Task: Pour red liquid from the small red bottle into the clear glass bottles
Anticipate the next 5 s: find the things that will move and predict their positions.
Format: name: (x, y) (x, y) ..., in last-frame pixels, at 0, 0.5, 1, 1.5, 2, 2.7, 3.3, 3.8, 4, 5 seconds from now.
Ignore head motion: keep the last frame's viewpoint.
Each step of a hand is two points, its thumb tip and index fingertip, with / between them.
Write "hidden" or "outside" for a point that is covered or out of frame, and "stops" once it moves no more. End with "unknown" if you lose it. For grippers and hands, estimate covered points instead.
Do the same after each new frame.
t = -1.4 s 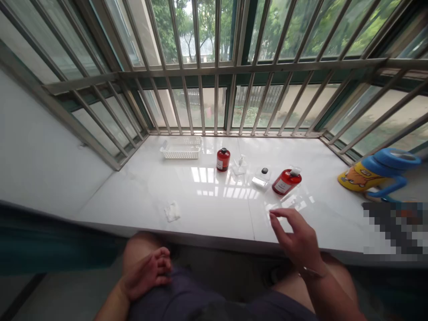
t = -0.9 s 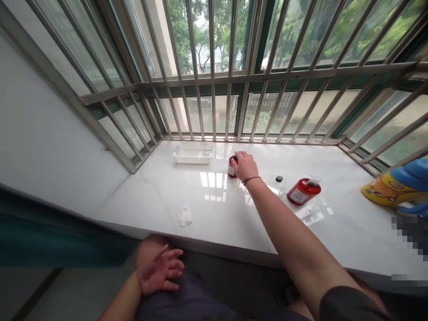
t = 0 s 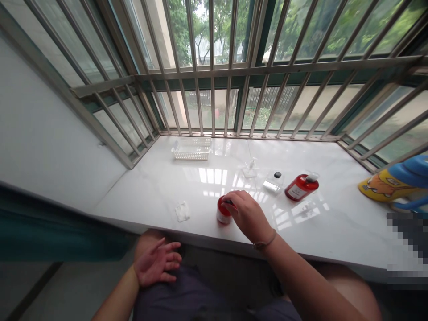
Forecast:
black bottle cap: (227, 202) (227, 207) (226, 209) (228, 206) (227, 209) (228, 208) (228, 207) (227, 204) (230, 205) (346, 228)
left hand: (167, 241)/(179, 245) (172, 247)/(180, 249) (234, 220)/(225, 193) (236, 218)/(226, 194) (238, 217)/(224, 192) (238, 217)/(225, 193) (237, 216)/(226, 197) stops
right hand: (230, 203)/(224, 205) (226, 208)/(229, 209) (226, 207)/(235, 213) (226, 207)/(237, 211) (228, 212)/(236, 211) (223, 220)/(235, 196) (224, 215)/(237, 193) (226, 208)/(229, 196) (232, 208)/(230, 199) (339, 226)/(347, 226)

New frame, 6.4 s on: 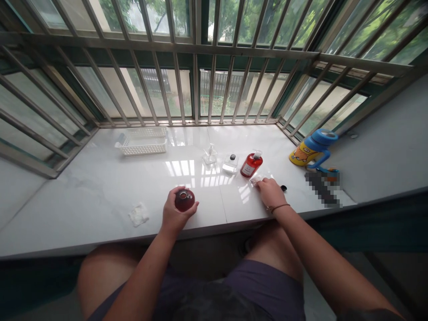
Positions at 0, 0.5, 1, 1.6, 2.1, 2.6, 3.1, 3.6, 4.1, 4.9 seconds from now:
crumpled white tissue: (255, 182) (240, 200) (268, 188) (242, 197) (262, 198) (254, 192) (252, 187) (279, 196) (220, 210) (270, 172)
right hand: (260, 186)/(258, 189) (245, 202)/(241, 197) (273, 189)/(271, 191) (247, 202)/(244, 199) (266, 198)/(263, 202) (257, 192)/(254, 189) (255, 192)/(251, 191) (285, 198)/(281, 195) (225, 212)/(220, 211) (271, 173)/(272, 168)

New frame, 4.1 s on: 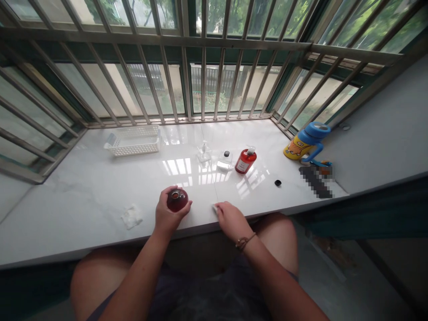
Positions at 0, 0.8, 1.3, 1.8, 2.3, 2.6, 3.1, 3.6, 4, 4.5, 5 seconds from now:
crumpled white tissue: (215, 208) (264, 167) (261, 169) stops
clear square glass bottle: (204, 155) (204, 155) (204, 155) (204, 155) (204, 155) (204, 156) (204, 177) (217, 198) (217, 200) (216, 206) (216, 207)
white pump dispenser top: (205, 145) (205, 145) (205, 145) (205, 145) (205, 145) (205, 147) (207, 167) (221, 191) (221, 192) (216, 201) (217, 202)
left hand: (191, 201)/(177, 188) (190, 202)/(177, 189) (190, 202)/(177, 189) (190, 204)/(177, 190) (191, 204)/(177, 190) (190, 204)/(177, 190) (194, 209)/(177, 190) (192, 198)/(169, 180) (190, 219)/(179, 210) (216, 214)/(214, 196) (215, 213)/(212, 193)
right hand: (220, 209)/(215, 209) (266, 169)/(266, 163) (231, 197)/(230, 195) (219, 174)/(220, 169) (211, 154)/(213, 144) (203, 153)/(205, 140) (206, 169)/(205, 164) (217, 197)/(219, 184) (218, 196)/(223, 184) (212, 204)/(219, 197) (212, 209)/(220, 189)

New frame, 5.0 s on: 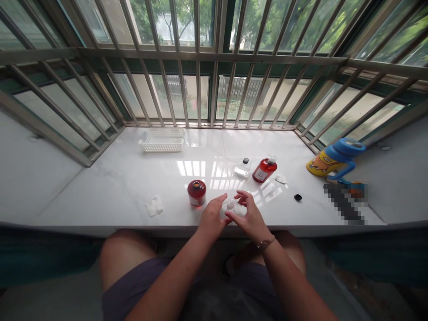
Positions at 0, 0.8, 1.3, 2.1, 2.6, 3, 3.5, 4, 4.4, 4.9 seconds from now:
white pump dispenser top: (233, 204) (232, 204) (232, 205) (231, 204) (233, 202) (239, 200) (240, 200) (249, 198) (280, 195) (291, 182)
right hand: (228, 211)/(237, 193) (229, 216)/(242, 194) (229, 216)/(242, 195) (229, 216)/(241, 193) (229, 208)/(240, 189) (238, 206)/(251, 186) (236, 207)/(249, 186) (242, 203)/(259, 187) (271, 197)/(300, 185) (285, 180)/(297, 168)

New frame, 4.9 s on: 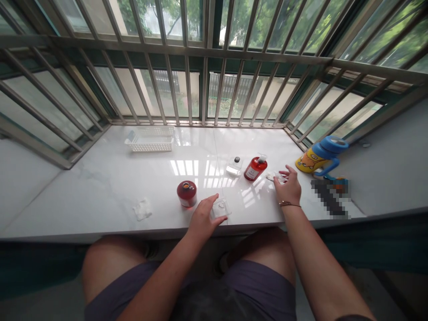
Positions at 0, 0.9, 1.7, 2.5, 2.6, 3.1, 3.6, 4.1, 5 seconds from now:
small red bottle: (187, 194) (187, 194) (187, 194) (219, 232) (229, 233) (246, 229) (240, 222) (223, 218) (221, 214)
clear square glass bottle: (221, 209) (221, 208) (216, 198) (216, 199) (216, 199) (215, 197) (203, 215) (194, 226) (196, 226)
white pump dispenser top: (281, 180) hidden (274, 188) stops
left hand: (223, 217)/(219, 196) (223, 217)/(219, 196) (195, 201)/(172, 184) (230, 248)/(216, 218) (238, 259)/(220, 216) (218, 207)/(211, 186) (208, 226)/(203, 201) (201, 237)/(191, 212) (203, 236)/(193, 212)
right hand: (275, 178)/(287, 166) (260, 189)/(263, 183) (216, 203)/(225, 188) (213, 243)/(225, 213) (216, 245)/(232, 216) (234, 237)/(250, 214) (232, 231)/(242, 208) (225, 223)/(224, 204) (227, 216)/(221, 201)

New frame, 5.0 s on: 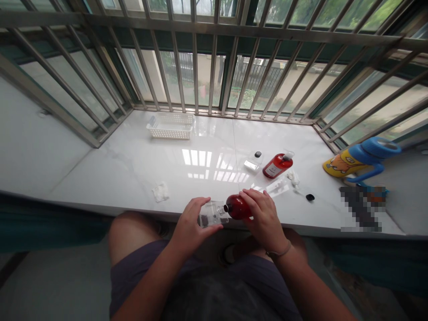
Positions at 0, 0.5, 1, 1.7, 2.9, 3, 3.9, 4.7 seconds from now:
small red bottle: (239, 207) (239, 207) (239, 206) (239, 205) (239, 206) (239, 206) (238, 206) (256, 197)
clear square glass bottle: (213, 214) (213, 214) (213, 214) (213, 214) (214, 214) (214, 214) (215, 215) (193, 202)
left hand: (219, 225)/(211, 201) (219, 225)/(211, 202) (219, 225)/(211, 202) (220, 225)/(211, 203) (220, 225)/(212, 203) (221, 225)/(212, 203) (222, 226)/(213, 203) (199, 209)/(188, 191)
right hand: (244, 209)/(240, 194) (246, 209)/(240, 194) (246, 209)/(240, 194) (247, 208)/(239, 193) (248, 207)/(238, 193) (248, 207)/(238, 194) (248, 208)/(238, 194) (244, 207)/(262, 187)

